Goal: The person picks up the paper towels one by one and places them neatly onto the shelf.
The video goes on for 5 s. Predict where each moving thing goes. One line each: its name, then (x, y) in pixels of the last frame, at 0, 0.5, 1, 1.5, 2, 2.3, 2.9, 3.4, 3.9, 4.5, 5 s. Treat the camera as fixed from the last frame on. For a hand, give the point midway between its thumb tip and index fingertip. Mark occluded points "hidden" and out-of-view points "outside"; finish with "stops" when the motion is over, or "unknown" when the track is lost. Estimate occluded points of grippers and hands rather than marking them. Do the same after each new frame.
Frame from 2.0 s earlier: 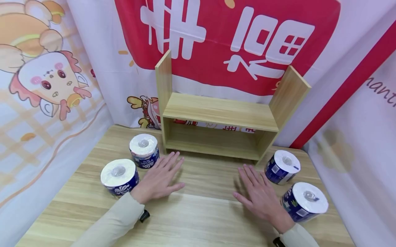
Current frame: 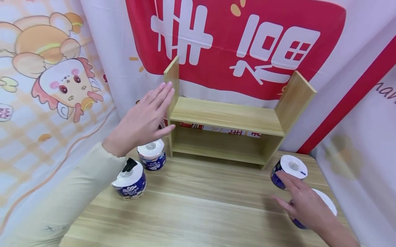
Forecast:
left hand: (172, 110) (173, 93) (174, 82) (171, 77) unknown
right hand: (270, 185) (280, 192) (294, 197) (304, 200) (309, 201) (309, 204) (307, 207) (307, 209) (307, 208) (307, 211) (306, 212)

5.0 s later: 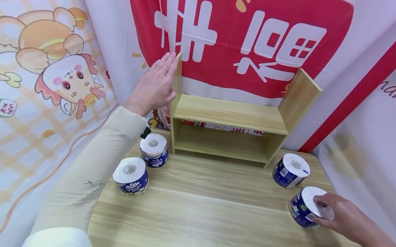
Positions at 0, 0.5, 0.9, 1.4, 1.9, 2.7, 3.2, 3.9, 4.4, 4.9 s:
blue-wrapped paper roll: (312, 207) (312, 207) (311, 207) (311, 206) (311, 206) (310, 206) (310, 208) (307, 208) (303, 205) (297, 201)
right hand: (309, 211) (308, 210) (308, 211) (308, 211) (307, 211) (307, 211) (307, 212) (306, 212) (302, 210) (296, 205)

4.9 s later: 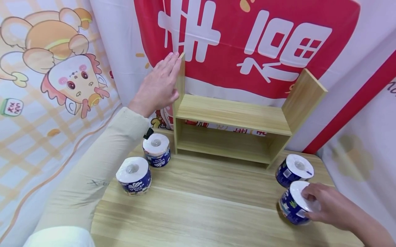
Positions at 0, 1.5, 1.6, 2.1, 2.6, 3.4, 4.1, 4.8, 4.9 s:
blue-wrapped paper roll: (300, 202) (274, 185) (272, 183) (266, 177) (262, 168) (254, 156) (250, 146) (243, 135) (241, 134)
right hand: (299, 207) (273, 188) (272, 187) (266, 181) (261, 173) (254, 159) (250, 149) (243, 138) (241, 136)

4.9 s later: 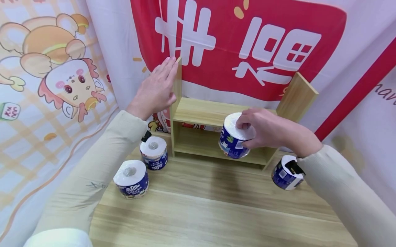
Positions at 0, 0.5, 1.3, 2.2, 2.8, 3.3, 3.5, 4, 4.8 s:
blue-wrapped paper roll: (236, 136) (224, 129) (212, 124) (202, 111) (197, 102) (196, 100) (194, 101) (193, 103) (192, 104)
right hand: (236, 138) (224, 132) (211, 126) (200, 111) (195, 102) (192, 99) (191, 99) stops

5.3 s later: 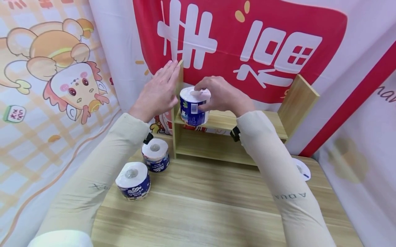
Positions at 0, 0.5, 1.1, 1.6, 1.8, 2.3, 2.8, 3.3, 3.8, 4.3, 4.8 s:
right hand: (194, 100) (203, 103) (221, 111) (236, 126) (242, 130) (256, 144) (271, 154) (285, 163) (294, 169) (293, 172) (292, 176)

